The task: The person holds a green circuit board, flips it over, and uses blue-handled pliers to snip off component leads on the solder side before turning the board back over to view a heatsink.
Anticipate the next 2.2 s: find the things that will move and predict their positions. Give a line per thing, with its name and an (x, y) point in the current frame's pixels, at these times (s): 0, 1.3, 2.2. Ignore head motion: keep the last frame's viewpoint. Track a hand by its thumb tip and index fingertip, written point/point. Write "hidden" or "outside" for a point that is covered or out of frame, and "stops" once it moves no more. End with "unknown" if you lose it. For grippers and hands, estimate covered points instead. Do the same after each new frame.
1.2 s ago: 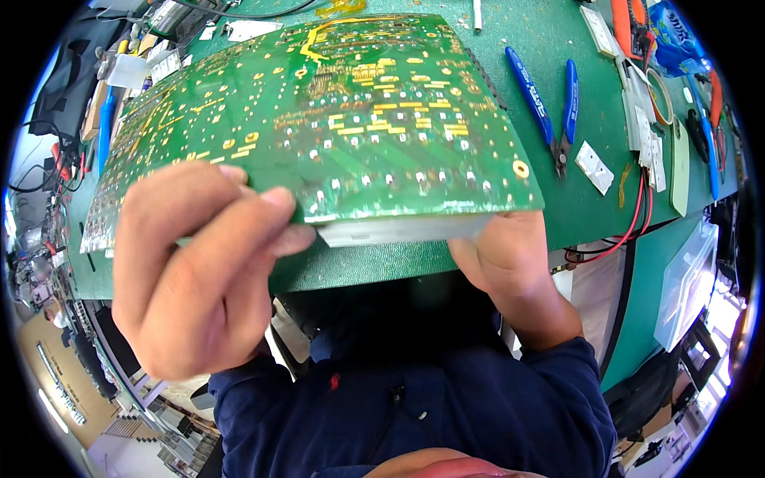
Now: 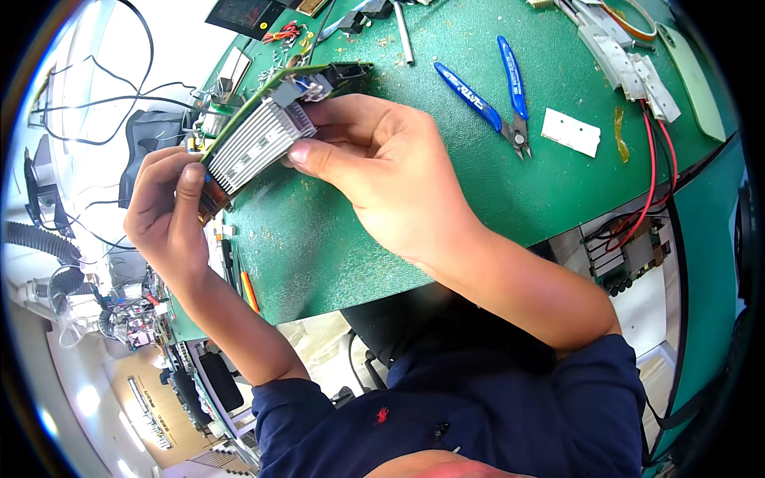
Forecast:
left hand: (193, 167)/(191, 157) (165, 169)/(168, 156) (165, 164)/(169, 151)
right hand: (296, 152)/(291, 125) (291, 147)/(282, 144) (278, 149)/(275, 160)

